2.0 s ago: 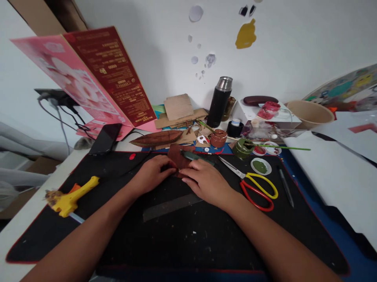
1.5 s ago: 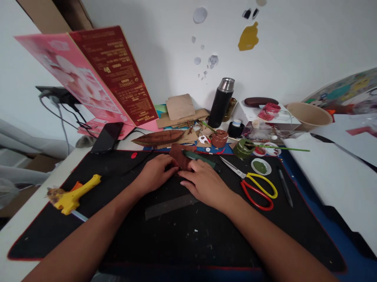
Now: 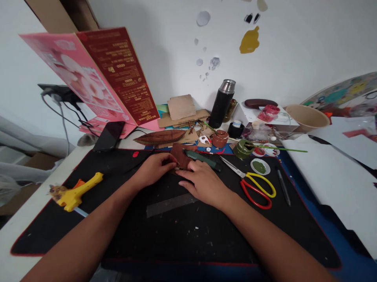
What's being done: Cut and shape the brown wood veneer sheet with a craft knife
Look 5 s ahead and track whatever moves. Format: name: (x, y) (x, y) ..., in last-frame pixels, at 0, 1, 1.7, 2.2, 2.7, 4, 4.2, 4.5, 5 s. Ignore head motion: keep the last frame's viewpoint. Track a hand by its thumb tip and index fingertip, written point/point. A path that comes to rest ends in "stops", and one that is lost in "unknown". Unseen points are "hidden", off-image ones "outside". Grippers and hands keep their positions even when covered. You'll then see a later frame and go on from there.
left hand: (176, 163)/(177, 165) (176, 164)/(177, 166) (174, 160)/(175, 161) (158, 157)/(159, 158) (175, 168)/(175, 167) stops
right hand: (180, 183)/(175, 172) (174, 185)/(173, 172) (175, 185)/(173, 172) (188, 170)/(184, 171) (187, 171)/(183, 171) (182, 176)/(178, 174) (179, 181)/(176, 175) stops

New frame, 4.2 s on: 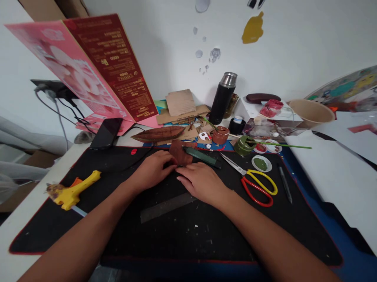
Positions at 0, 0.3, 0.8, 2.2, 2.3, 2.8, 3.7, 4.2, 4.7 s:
dark green craft knife: (202, 157) (202, 157) (202, 157) (202, 157) (202, 157) (202, 157) (202, 157) (202, 157) (197, 151)
left hand: (175, 165)/(175, 167) (176, 165)/(175, 167) (176, 163)/(175, 166) (167, 161)/(169, 161) (172, 164)/(173, 163) (173, 164)/(173, 166) (143, 152)/(145, 150) (174, 162)/(172, 163) (169, 157)/(162, 152)
right hand: (178, 178)/(176, 173) (178, 179)/(176, 174) (178, 180)/(176, 174) (178, 180)/(174, 172) (178, 181)/(174, 172) (178, 181)/(174, 172) (178, 181)/(175, 173) (178, 181)/(174, 172) (195, 161)/(190, 158)

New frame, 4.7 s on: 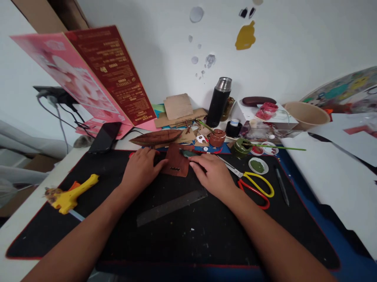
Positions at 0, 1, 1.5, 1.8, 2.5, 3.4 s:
brown-faced corrugated sheet with slot: (176, 161) (180, 159) (171, 153) (161, 144) (171, 145) (166, 153)
left hand: (167, 160)/(160, 155) (172, 162)/(165, 158) (167, 154)/(159, 151) (154, 143)/(150, 140) (170, 156)/(167, 148) (177, 166)/(179, 161)
right hand: (192, 164)/(187, 161) (197, 165)/(197, 157) (195, 164)/(195, 157) (197, 162)/(197, 156) (193, 160)/(191, 162) (184, 167)/(185, 172)

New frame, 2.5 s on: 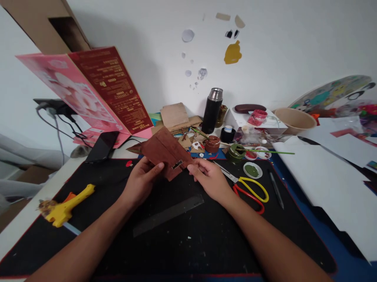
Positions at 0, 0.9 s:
brown-faced corrugated sheet with slot: (167, 153) (161, 160)
left hand: (165, 163)/(162, 156) (172, 173)/(174, 168)
right hand: (187, 167)/(186, 169) (179, 174)/(181, 179)

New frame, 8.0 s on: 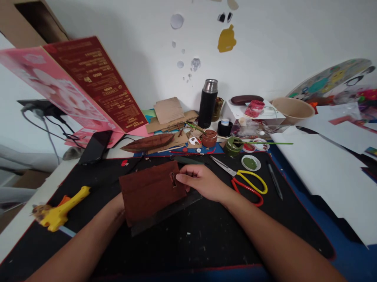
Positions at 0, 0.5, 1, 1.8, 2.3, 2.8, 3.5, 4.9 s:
brown-faced corrugated sheet with slot: (151, 192) (162, 171) (159, 156) (165, 164) (166, 163) (165, 163) (171, 162) (172, 174)
right hand: (175, 176)/(179, 183) (181, 166)/(184, 172) (189, 155)/(185, 168) (186, 159)/(188, 169) (186, 159)/(189, 170) (187, 158)/(187, 165) (184, 162)/(189, 171) (176, 176)/(180, 182)

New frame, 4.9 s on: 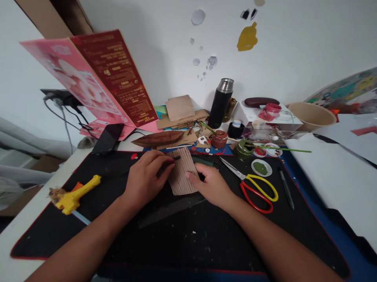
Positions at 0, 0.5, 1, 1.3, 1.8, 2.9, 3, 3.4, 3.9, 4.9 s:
left hand: (173, 163)/(173, 161) (174, 163)/(174, 162) (170, 161)/(170, 162) (154, 151)/(154, 153) (162, 155)/(161, 152) (164, 155)/(163, 157) (161, 154)/(159, 156) (161, 158)/(161, 157) (169, 157)/(166, 150) (174, 159)/(174, 162)
right hand: (185, 173)/(188, 180) (184, 176)/(185, 181) (184, 175)/(184, 180) (186, 172)/(187, 178) (188, 171)/(185, 174) (187, 172)/(185, 175) (188, 170)/(185, 174) (188, 169)/(185, 171) (186, 171)/(184, 174) (182, 176)/(182, 180)

